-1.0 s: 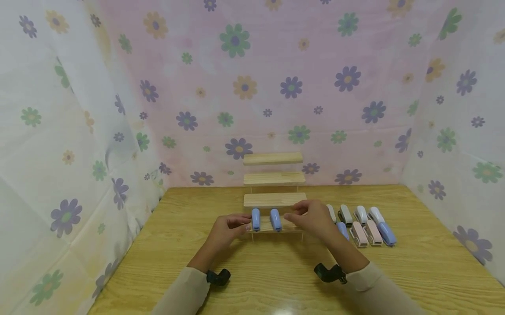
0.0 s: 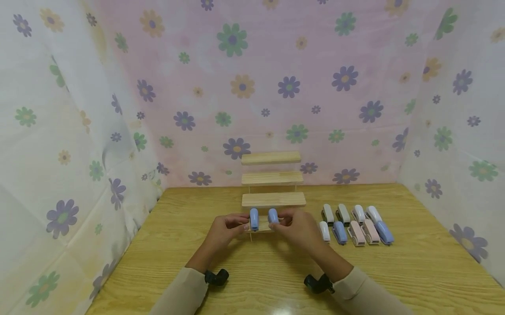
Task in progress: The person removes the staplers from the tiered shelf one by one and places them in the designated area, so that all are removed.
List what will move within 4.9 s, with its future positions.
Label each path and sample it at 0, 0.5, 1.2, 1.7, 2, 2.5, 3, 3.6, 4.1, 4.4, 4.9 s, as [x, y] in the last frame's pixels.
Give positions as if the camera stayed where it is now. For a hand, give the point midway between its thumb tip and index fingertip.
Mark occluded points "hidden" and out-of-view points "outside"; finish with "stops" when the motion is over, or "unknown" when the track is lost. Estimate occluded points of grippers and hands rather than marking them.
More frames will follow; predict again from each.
light blue mini stapler: [274, 218] [273, 218] [276, 218] [284, 217] [293, 217] [307, 218] [328, 215] [359, 214] [386, 214] [393, 216] [396, 226]
right hand: [278, 222] [279, 223] [282, 224] [290, 222] [299, 222] [314, 222] [336, 220] [367, 219] [393, 219] [402, 220] [405, 230]

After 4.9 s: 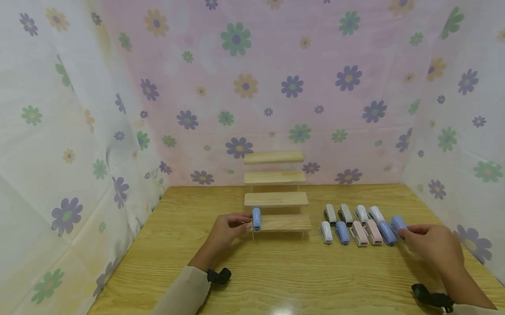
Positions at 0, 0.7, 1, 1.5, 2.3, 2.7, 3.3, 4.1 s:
right hand: [408, 231] [407, 235] [408, 237] [407, 238] [411, 226] [389, 214] [349, 203] [314, 203]

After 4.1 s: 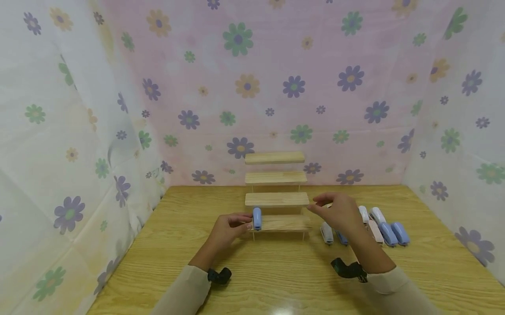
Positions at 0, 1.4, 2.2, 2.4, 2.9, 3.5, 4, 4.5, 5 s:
light blue mini stapler: [257, 218] [257, 218] [257, 217] [257, 217] [258, 217] [261, 216] [272, 215] [291, 215] [317, 217]
right hand: [315, 204] [270, 216] [261, 217] [261, 218] [260, 218] [264, 219] [276, 219] [296, 218] [322, 220]

